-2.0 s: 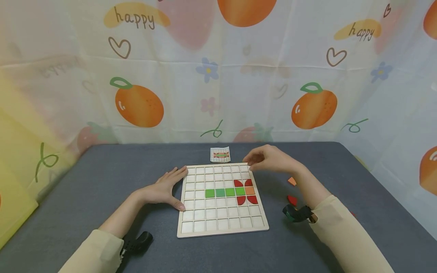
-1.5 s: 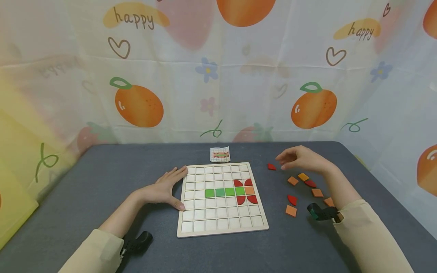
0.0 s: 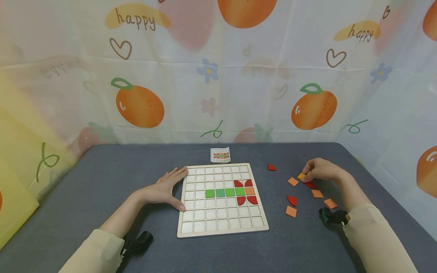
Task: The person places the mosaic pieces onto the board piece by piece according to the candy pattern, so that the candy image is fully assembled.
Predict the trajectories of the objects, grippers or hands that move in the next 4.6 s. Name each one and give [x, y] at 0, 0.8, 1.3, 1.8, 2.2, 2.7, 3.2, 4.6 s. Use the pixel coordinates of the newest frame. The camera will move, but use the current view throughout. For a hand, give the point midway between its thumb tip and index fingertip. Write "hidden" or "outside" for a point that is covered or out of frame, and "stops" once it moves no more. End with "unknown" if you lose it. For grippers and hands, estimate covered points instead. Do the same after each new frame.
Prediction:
yellow-orange square tile: [302, 177] [299, 171] [280, 168] [264, 170] [249, 175] [230, 183] [231, 199] [232, 202]
right hand: [297, 177] [292, 170] [275, 166] [259, 167] [243, 171] [224, 180] [225, 194] [244, 180]

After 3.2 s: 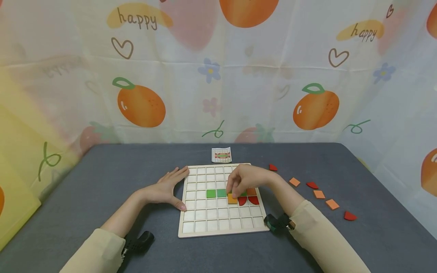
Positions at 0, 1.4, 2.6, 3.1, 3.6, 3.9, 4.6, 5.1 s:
orange square tile: [294, 182] [294, 182] [294, 182] [294, 182] [293, 181] [292, 179] [279, 175] [261, 177]
right hand: [226, 195] [245, 180] [289, 179] [289, 181] [289, 181] [288, 179] [273, 173] [256, 175]

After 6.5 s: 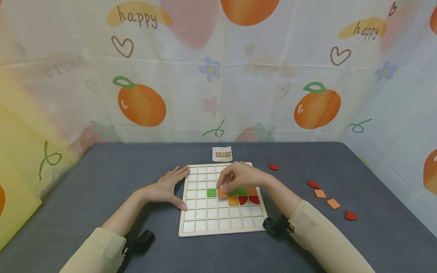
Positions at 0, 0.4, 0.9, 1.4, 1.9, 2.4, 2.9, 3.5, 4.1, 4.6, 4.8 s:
orange square tile: [320, 193] [320, 193] [320, 193] [320, 193] [320, 193] [320, 193] [320, 193] [320, 193] [320, 192] [311, 188] [302, 185]
right hand: [217, 190] [218, 196] [219, 198] [220, 191] [237, 176] [265, 173] [298, 181] [315, 192] [314, 193] [304, 187] [295, 184]

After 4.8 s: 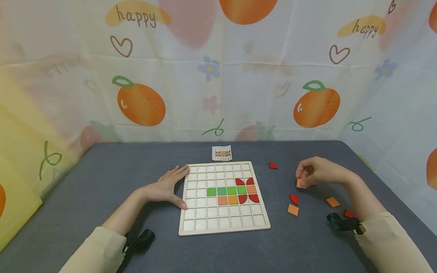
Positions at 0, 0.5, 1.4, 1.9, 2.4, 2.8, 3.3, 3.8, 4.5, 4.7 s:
orange square tile: [301, 184] [273, 177] [239, 177] [230, 176] [230, 181] stops
right hand: [294, 183] [267, 176] [234, 175] [225, 174] [225, 179] [225, 180] [227, 176] [241, 172] [268, 179] [277, 187]

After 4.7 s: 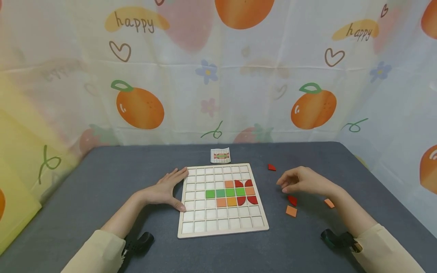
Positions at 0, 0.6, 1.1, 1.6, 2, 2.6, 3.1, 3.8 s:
orange square tile: [291, 212] [291, 212] [291, 212] [291, 210] [291, 208] [272, 198] [250, 190] [224, 174]
right hand: [275, 188] [282, 206] [286, 211] [287, 212] [286, 209] [262, 198] [242, 189] [218, 173]

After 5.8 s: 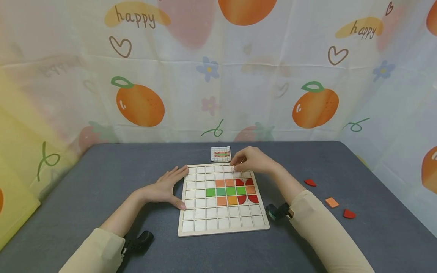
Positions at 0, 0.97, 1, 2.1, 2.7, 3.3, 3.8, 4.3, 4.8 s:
red quarter-circle tile: [273, 166] [272, 166] [272, 166] [271, 164] [261, 160] [237, 161] [217, 171] [211, 182] [210, 185]
right hand: [229, 167] [263, 160] [263, 160] [264, 165] [255, 162] [231, 163] [213, 169] [206, 178] [206, 181]

